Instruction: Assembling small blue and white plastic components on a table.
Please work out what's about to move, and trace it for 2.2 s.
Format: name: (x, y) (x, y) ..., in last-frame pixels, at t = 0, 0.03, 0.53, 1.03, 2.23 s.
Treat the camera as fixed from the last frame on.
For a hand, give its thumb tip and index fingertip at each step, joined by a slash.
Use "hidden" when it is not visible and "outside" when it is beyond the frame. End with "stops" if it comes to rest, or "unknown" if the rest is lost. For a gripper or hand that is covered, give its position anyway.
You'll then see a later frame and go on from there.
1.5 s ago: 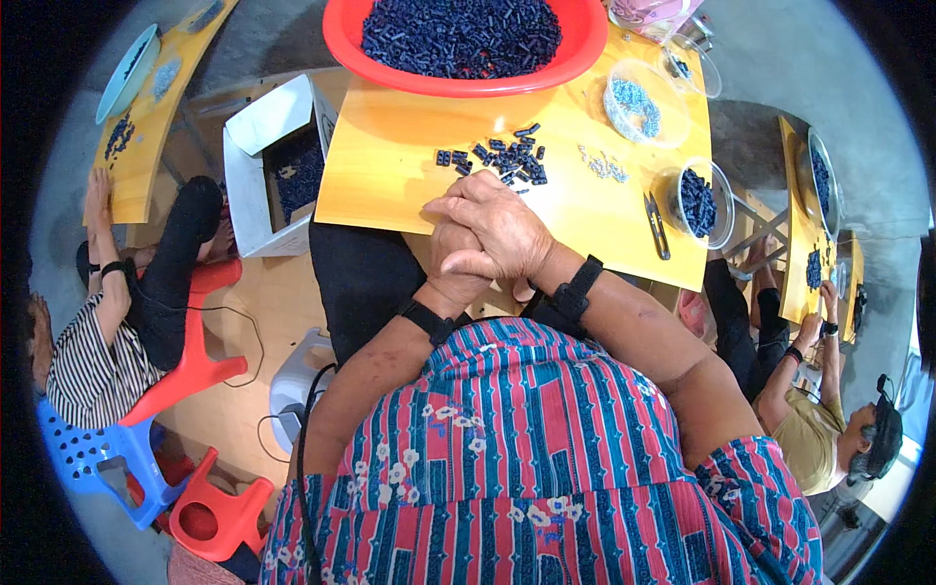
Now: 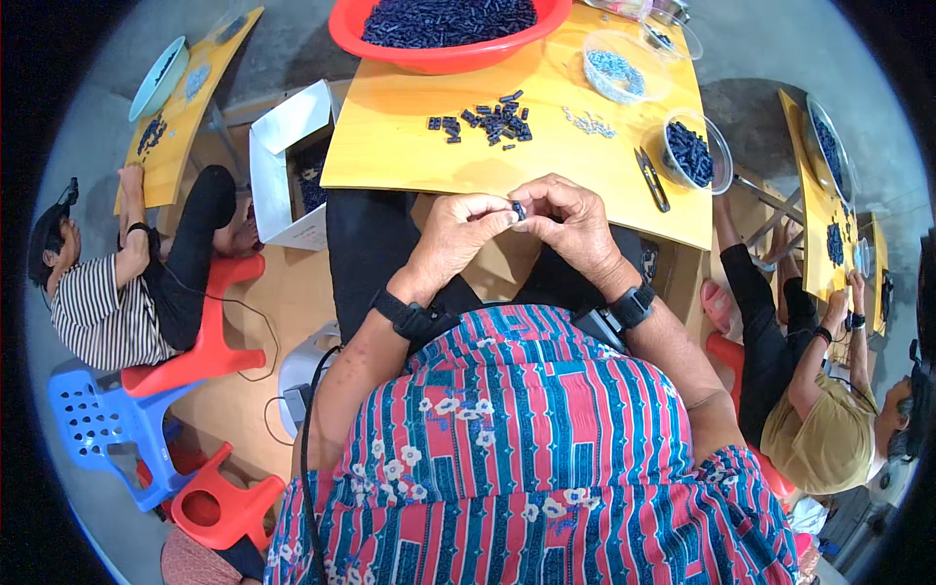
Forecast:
small dark blue plastic component: (518, 211) (518, 211) (599, 178) hidden hidden
left hand: (514, 218)/(516, 218) (513, 218)/(516, 217) (497, 227)/(505, 224) (508, 227)/(517, 221) (517, 237)/(527, 234)
right hand: (515, 226)/(512, 200) (515, 225)/(512, 199) (599, 181)/(605, 158) (631, 156)/(632, 141) (559, 190)/(557, 179)

